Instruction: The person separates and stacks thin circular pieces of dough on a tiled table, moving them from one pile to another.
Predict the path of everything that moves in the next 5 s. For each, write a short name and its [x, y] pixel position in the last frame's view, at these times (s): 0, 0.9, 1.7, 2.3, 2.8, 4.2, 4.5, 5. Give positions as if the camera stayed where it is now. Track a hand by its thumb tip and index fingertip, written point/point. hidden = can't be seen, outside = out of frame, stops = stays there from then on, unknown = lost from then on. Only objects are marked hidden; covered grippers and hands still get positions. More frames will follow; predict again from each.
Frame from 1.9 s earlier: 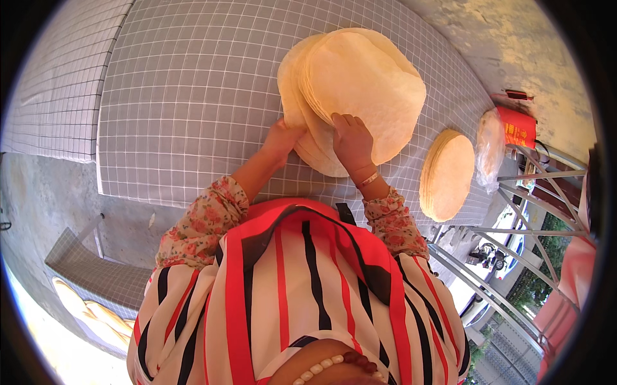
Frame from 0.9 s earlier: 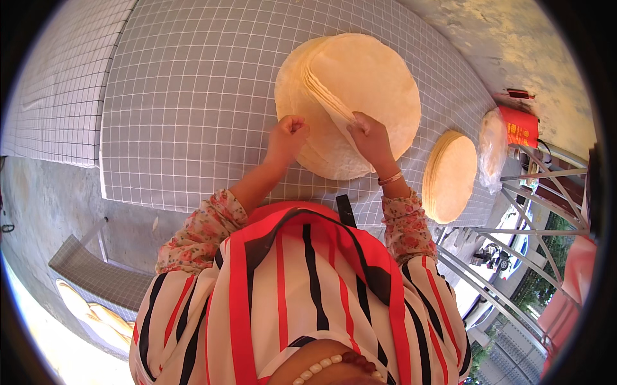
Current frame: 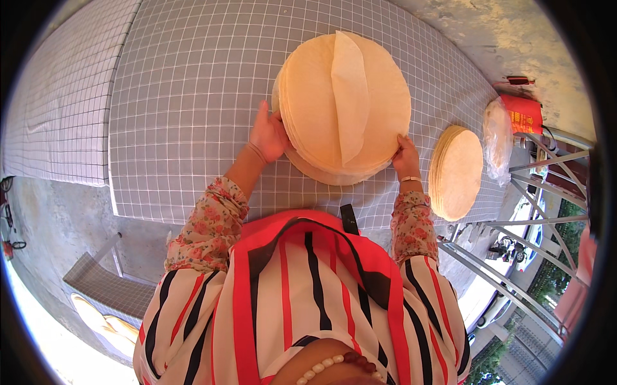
left hand: [269, 99]/[299, 101] [281, 103]/[304, 106] [283, 114]/[305, 110] [301, 121]/[308, 114] [299, 120]/[308, 115] [300, 130]/[309, 119] [297, 131]/[305, 118] [296, 126]/[299, 118]
right hand: [399, 134]/[398, 129] [354, 117]/[355, 120] [317, 127]/[318, 120] [306, 134]/[319, 113] [305, 131]/[312, 113] [306, 137]/[316, 125] [310, 140]/[313, 136] [299, 140]/[307, 133]

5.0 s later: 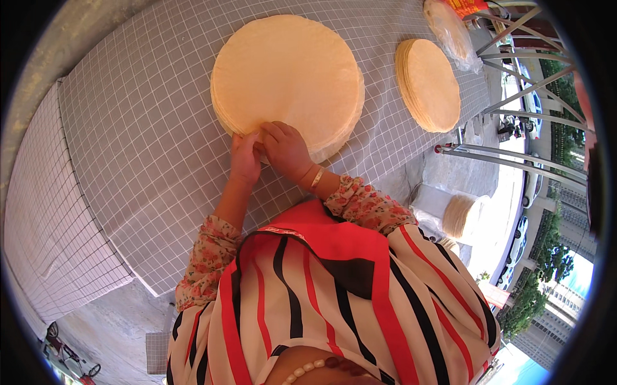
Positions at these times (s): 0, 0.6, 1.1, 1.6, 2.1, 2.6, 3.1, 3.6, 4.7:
batch of round dough sheets: [287, 85] [296, 94] [312, 100] [400, 104] [497, 82] [459, 86] [458, 86] [437, 81] [438, 78]
thin batch of round dough sheets: [233, 68] [233, 68] [233, 68] [233, 68] [233, 68] [233, 68] [233, 68] [233, 68] [289, 85]
left hand: [253, 134]/[252, 125] [261, 155]/[260, 142] [236, 118]/[235, 109] [256, 109]/[243, 82] [461, 42]/[443, 7] [405, 89]/[390, 78] [404, 88]/[394, 75] [349, 97]/[336, 85] [242, 104]/[243, 105]
right hand: [262, 146]/[265, 136] [343, 135]/[337, 131] [356, 132]/[355, 128] [381, 120]/[378, 105] [508, 95]/[507, 82] [453, 108]/[450, 102] [451, 106]/[455, 101] [456, 106]/[462, 101] [267, 111]/[264, 101]

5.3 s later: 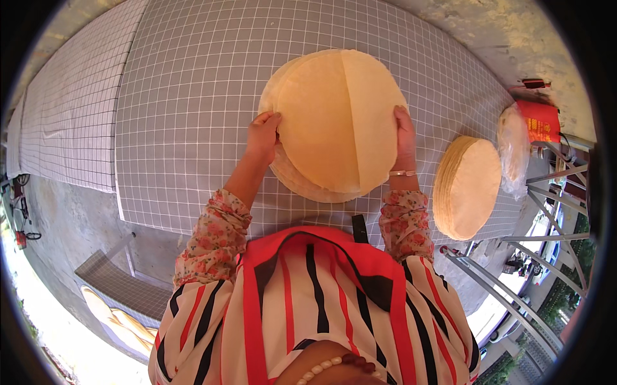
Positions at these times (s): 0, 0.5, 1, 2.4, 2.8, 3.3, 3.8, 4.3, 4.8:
thin batch of round dough sheets: [335, 122] [357, 124] [334, 119] [350, 124] [340, 121] [421, 124] [336, 128] [335, 128] [416, 85]
left hand: [279, 114]/[283, 115] [294, 108]/[299, 108] [283, 112]/[287, 113] [271, 116]/[269, 116] [281, 119]/[281, 117] [269, 150]/[258, 138] [279, 150]/[282, 151] [282, 151]/[289, 155] [290, 121]/[308, 125]
right hand: [396, 110]/[389, 105] [339, 102]/[337, 99] [377, 109]/[371, 108] [356, 95]/[358, 97] [292, 102]/[297, 109] [459, 116]/[454, 106] [307, 168]/[307, 166] [301, 175]/[300, 167] [508, 109]/[504, 81]

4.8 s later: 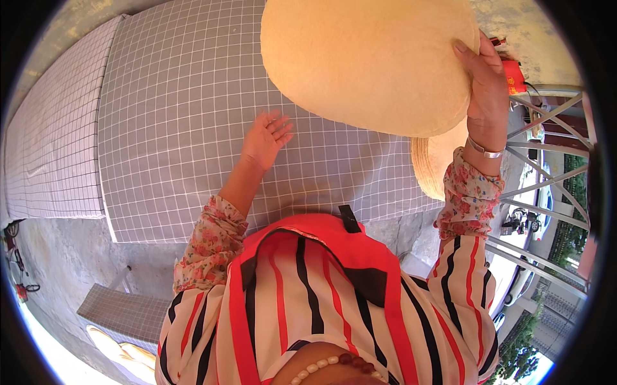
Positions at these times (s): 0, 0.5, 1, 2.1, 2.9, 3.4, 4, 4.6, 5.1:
thin batch of round dough sheets: [371, 53] [331, 114] [345, 113] [444, 150] hidden hidden hidden hidden hidden
tall stack of round dough sheets: [436, 166] [436, 166] [436, 166] [443, 157] [446, 153] [447, 154] [452, 160] [453, 160] [455, 164]
left hand: [264, 112]/[281, 114] [274, 121]/[283, 122] [290, 106]/[296, 100] [408, 129]/[407, 127] [436, 94]/[428, 94] [427, 92]/[422, 96] [420, 103]/[406, 102] [419, 106]/[405, 108] [430, 88]/[420, 95]
right hand: [452, 45]/[444, 25] [379, 148]/[380, 139] [403, 129]/[408, 112] [461, 182]/[463, 173] [459, 193]/[456, 191] [457, 186]/[460, 184] [453, 196]/[443, 194] [458, 191]/[447, 186] [462, 190]/[452, 184]

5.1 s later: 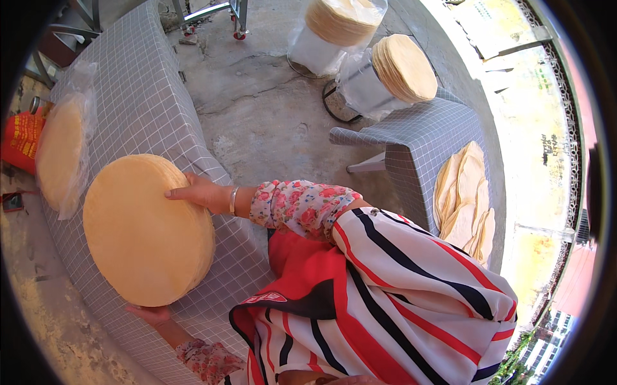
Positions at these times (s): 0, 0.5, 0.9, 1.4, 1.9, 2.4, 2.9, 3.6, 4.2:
tall stack of round dough sheets: [148, 229] [157, 237] [194, 248] [280, 225] [280, 225] [280, 225] [280, 225] [280, 225] hidden
left hand: [126, 307]/[131, 286] [143, 306]/[132, 297] [163, 312]/[165, 301] [212, 123]/[207, 120] [457, 212]/[460, 209] [471, 235]/[470, 229] [467, 237]/[466, 229] [470, 220]/[469, 210] [471, 238]/[470, 236]
right hand: [167, 195]/[169, 187] [170, 207]/[174, 198] [234, 225]/[229, 214] [395, 191]/[389, 187] [457, 248]/[458, 246] [472, 242]/[480, 236] [472, 245]/[474, 243] [473, 247]/[480, 242] [468, 246]/[473, 241]

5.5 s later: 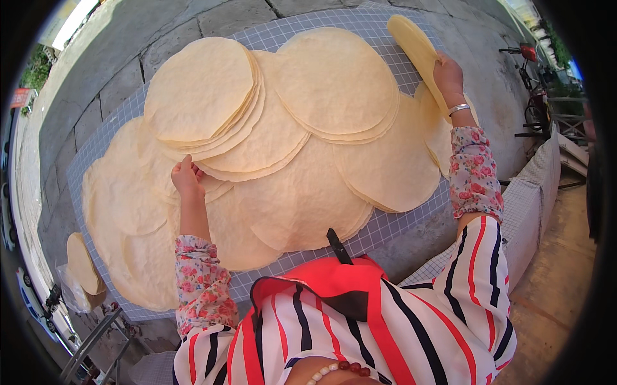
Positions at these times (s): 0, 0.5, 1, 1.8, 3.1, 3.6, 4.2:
loose bunch of pale dough sheets: [420, 60] [351, 82] [350, 86] [350, 77] [216, 109] [208, 106] [223, 79]
small pile of pale dough sheets: [201, 90] [201, 90] [201, 90] [201, 90] [211, 65] [219, 106] [231, 82]
left hand: [188, 154]/[186, 156] [198, 147]/[195, 151] [228, 164]/[232, 136] [212, 157]/[198, 147] [179, 144]/[177, 138] [162, 138]/[165, 133] [154, 112]/[160, 101]
right hand: [434, 62]/[432, 54] [339, 128]/[335, 116] [333, 135]/[322, 115] [354, 112]/[345, 93] [278, 84]/[283, 82] [272, 98]/[268, 104] [288, 23]/[278, 9]

